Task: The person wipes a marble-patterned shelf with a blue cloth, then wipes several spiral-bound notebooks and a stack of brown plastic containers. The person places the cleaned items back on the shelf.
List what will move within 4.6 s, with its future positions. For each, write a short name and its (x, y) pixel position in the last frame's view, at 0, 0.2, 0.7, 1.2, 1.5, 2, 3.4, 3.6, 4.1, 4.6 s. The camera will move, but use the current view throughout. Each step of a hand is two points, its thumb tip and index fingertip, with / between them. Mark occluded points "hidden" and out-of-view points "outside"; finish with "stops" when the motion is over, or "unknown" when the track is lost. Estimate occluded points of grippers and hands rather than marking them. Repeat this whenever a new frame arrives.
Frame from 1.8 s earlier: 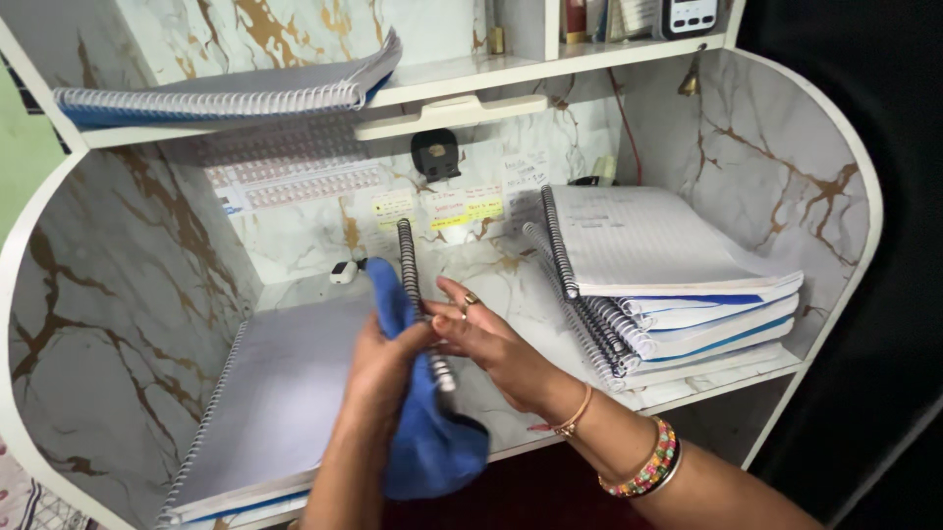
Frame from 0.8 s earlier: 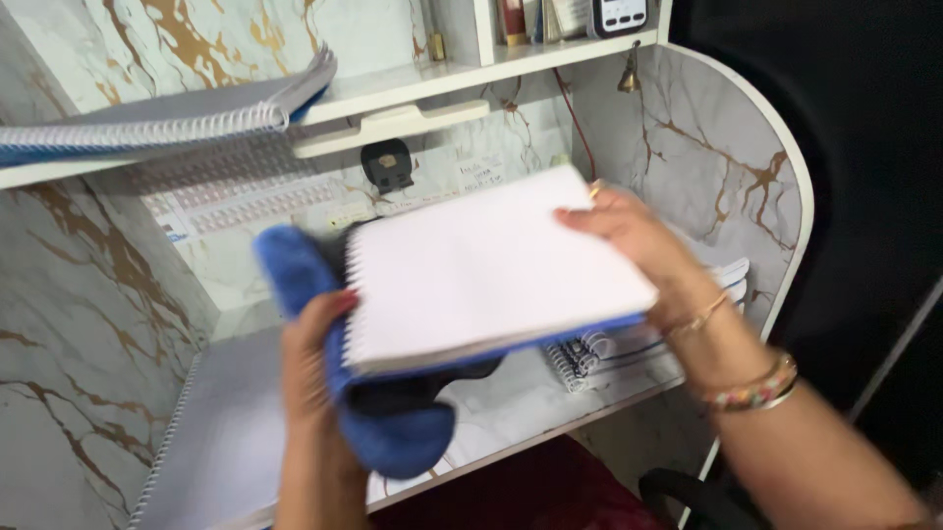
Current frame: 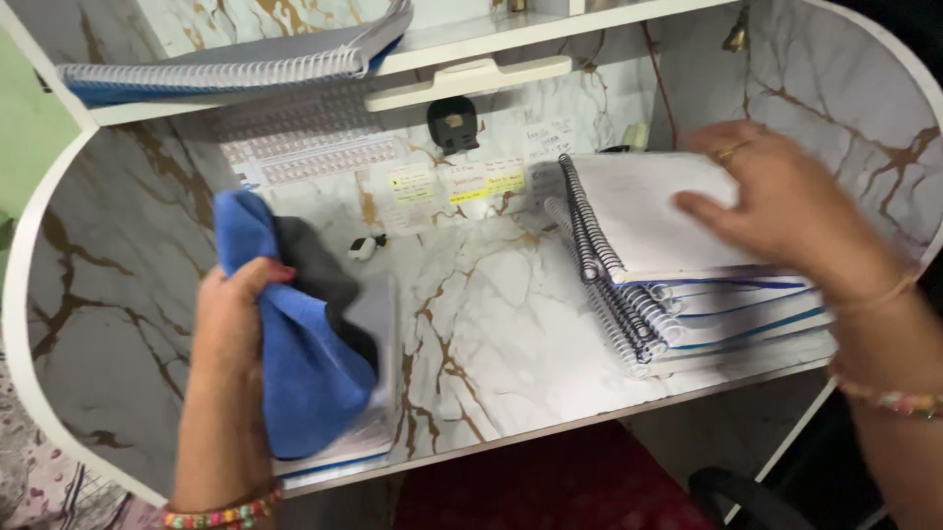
blue cleaning cloth: (302, 339) (267, 368) (313, 362) (305, 365) (323, 398) (327, 391) (333, 374) (341, 370) (325, 340) (310, 348)
thick grey-covered spiral notebook: (361, 420) (361, 420) (361, 420) (361, 420) (361, 420) (361, 420) (361, 420) (361, 420) (361, 420) (373, 393)
left hand: (285, 269)/(288, 263) (280, 304)/(256, 294) (335, 348)/(314, 325) (353, 358)/(310, 331) (383, 410)/(343, 361) (388, 402)/(346, 353) (385, 357)/(339, 329) (381, 327)/(359, 310) (360, 304)/(338, 285) (290, 275)/(281, 283)
right hand: (678, 213)/(694, 154) (471, 354)/(446, 310) (378, 413)/(376, 349) (376, 444)/(376, 354) (379, 449)/(366, 362) (385, 450)/(384, 359) (393, 440)/(399, 334) (391, 437)/(401, 331) (386, 444)/(397, 346) (429, 468)/(419, 384)

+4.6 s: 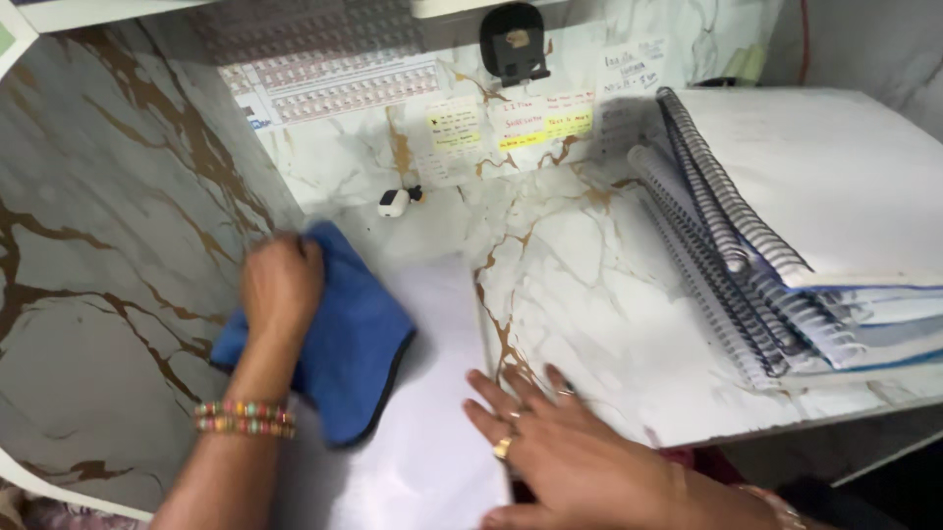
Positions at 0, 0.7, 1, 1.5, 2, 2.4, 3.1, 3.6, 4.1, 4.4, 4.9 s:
blue cleaning cloth: (336, 331) (370, 267) (364, 271) (324, 337) (358, 258) (349, 262) (298, 357) (339, 234) (343, 241) (317, 294) (259, 492)
thick grey-covered spiral notebook: (420, 412) (448, 370) stops
left hand: (311, 244)/(301, 252) (411, 230)/(375, 213) (381, 233)/(359, 217) (299, 302)/(300, 299) (374, 226)/(360, 198) (381, 235)/(365, 221) (301, 257)/(281, 256) (366, 254)/(373, 235) (363, 264)/(353, 241) (340, 300)/(323, 279) (237, 413)/(219, 402)
right hand: (493, 514)/(475, 399) (560, 425)/(547, 400) (565, 449)/(543, 398) (580, 474)/(544, 407) (561, 458)/(541, 399) (558, 447)/(540, 392) (550, 478)/(539, 381) (562, 451)/(548, 394) (557, 450)/(544, 389) (549, 501)/(542, 390) outside/(541, 393)

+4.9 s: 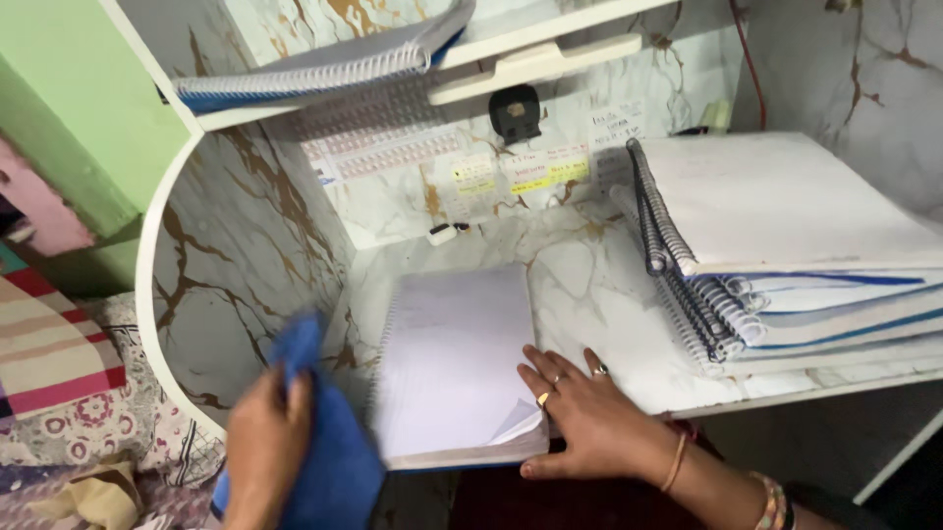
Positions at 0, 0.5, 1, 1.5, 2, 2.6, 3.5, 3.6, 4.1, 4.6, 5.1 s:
blue cleaning cloth: (321, 434) (462, 350) (462, 415) (462, 384) (492, 313) (923, 300) (455, 342) (448, 372) (424, 378) stops
thick grey-covered spiral notebook: (457, 361) (457, 361) (444, 332) (435, 340) (564, 281) (773, 198) (741, 204) stops
left hand: (309, 375)/(297, 371) (488, 303)/(474, 275) (496, 410)/(482, 363) (445, 435)/(445, 376) (494, 377)/(482, 354) (856, 311)/(909, 270) (492, 344)/(465, 313) (431, 352)/(424, 325) outside outside outside
right hand: (529, 474)/(525, 366) (500, 362)/(506, 309) (514, 370)/(510, 324) (527, 322)/(534, 298) (614, 209)/(543, 232) (905, 115)/(868, 118) (486, 390)/(448, 330) (441, 391)/(416, 348) (335, 496)/(293, 452) outside outside

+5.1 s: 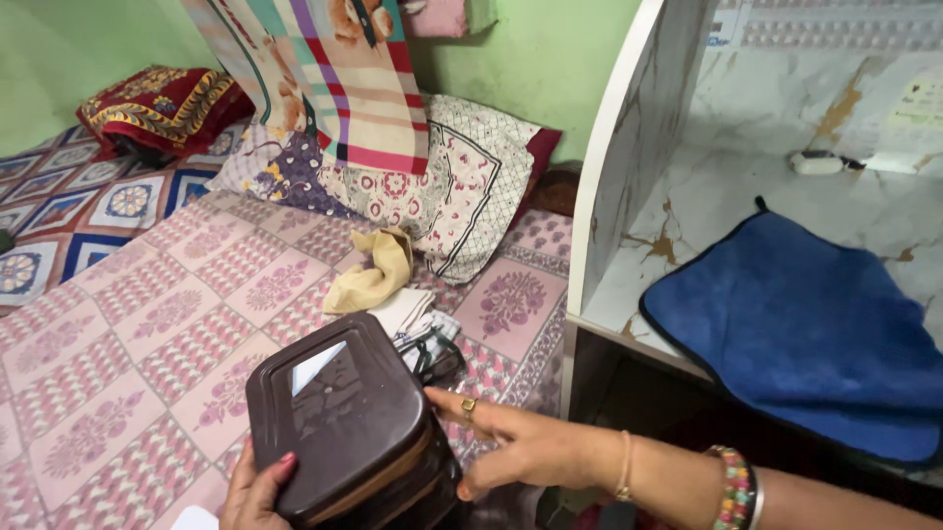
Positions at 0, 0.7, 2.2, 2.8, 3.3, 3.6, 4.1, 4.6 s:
blue cleaning cloth: (796, 331) (796, 331) (788, 292) (788, 150) outside outside outside (941, 150)
stack of brown plastic containers: (354, 434) (534, 365) outside outside outside outside outside outside
left hand: (288, 470)/(265, 435) (500, 362)/(499, 292) (873, 324)/(858, 283) (733, 114)/(729, 130) outside outside outside (890, 140)/(901, 115)
right hand: (475, 490)/(433, 399) (628, 461)/(634, 439) outside outside outside outside outside outside

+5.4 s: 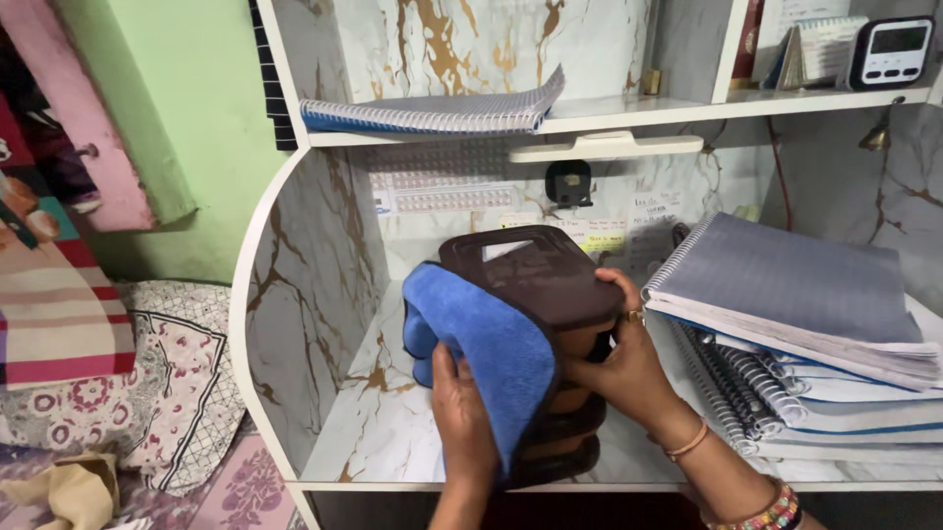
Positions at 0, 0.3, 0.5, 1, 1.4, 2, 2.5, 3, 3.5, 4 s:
blue cleaning cloth: (483, 346) (438, 360) (471, 384) (461, 401) (444, 406) (479, 439) (472, 433) (444, 359) (446, 385) (447, 396)
stack of brown plastic containers: (545, 346) (523, 349) (518, 330) (500, 331) (509, 338) (500, 330) (500, 335) (513, 337) (515, 346) (504, 349)
left hand: (459, 359)/(458, 329) (452, 353)/(461, 334) (476, 378)/(463, 359) (532, 379)/(519, 362) (466, 390)/(456, 371) (536, 430)/(530, 412) (509, 405)/(500, 381) (461, 352)/(445, 330) (445, 341)/(433, 320) (463, 357)/(442, 333)
right hand: (554, 364)/(596, 270) (534, 364)/(586, 277) (541, 359)/(575, 275) (567, 332)/(562, 276) (572, 311)/(568, 276) (595, 266)/(570, 237) (464, 307)/(456, 254) (469, 301)/(460, 263) (476, 311)/(460, 271) (490, 314)/(463, 276)

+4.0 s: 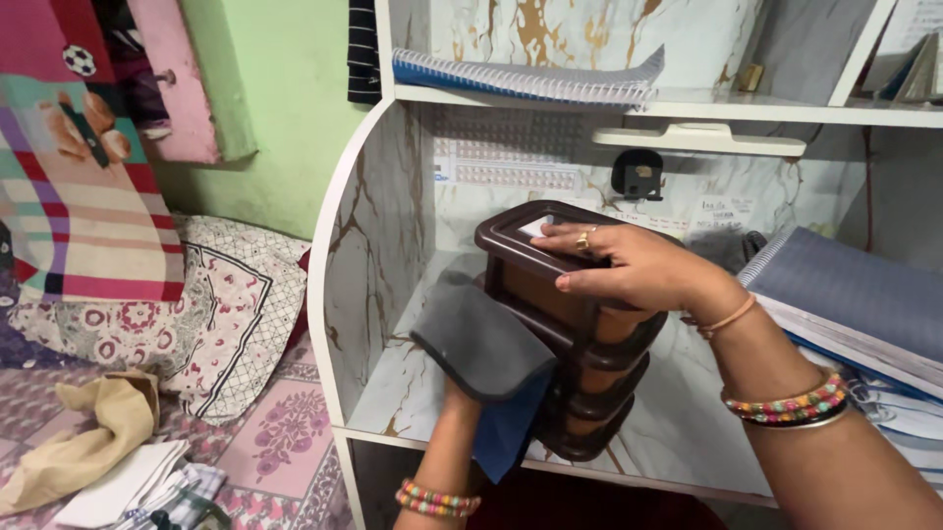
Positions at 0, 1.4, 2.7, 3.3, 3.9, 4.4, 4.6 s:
blue cleaning cloth: (486, 368) (530, 421) (532, 415) (525, 415) (500, 415) (584, 445) (584, 453)
stack of brown plastic containers: (572, 327) (567, 309) (587, 308) (575, 299) (580, 292) stops
left hand: (507, 332)/(488, 304) (567, 404)/(531, 365) (542, 409)/(540, 374) (549, 412)/(545, 391) (526, 389)/(515, 395) (617, 404)/(611, 390) (583, 429)/(568, 424)
right hand: (563, 288)/(535, 246) (566, 300)/(536, 248) (536, 256)/(535, 223) (613, 254)/(623, 227) (609, 328)/(656, 269) stops

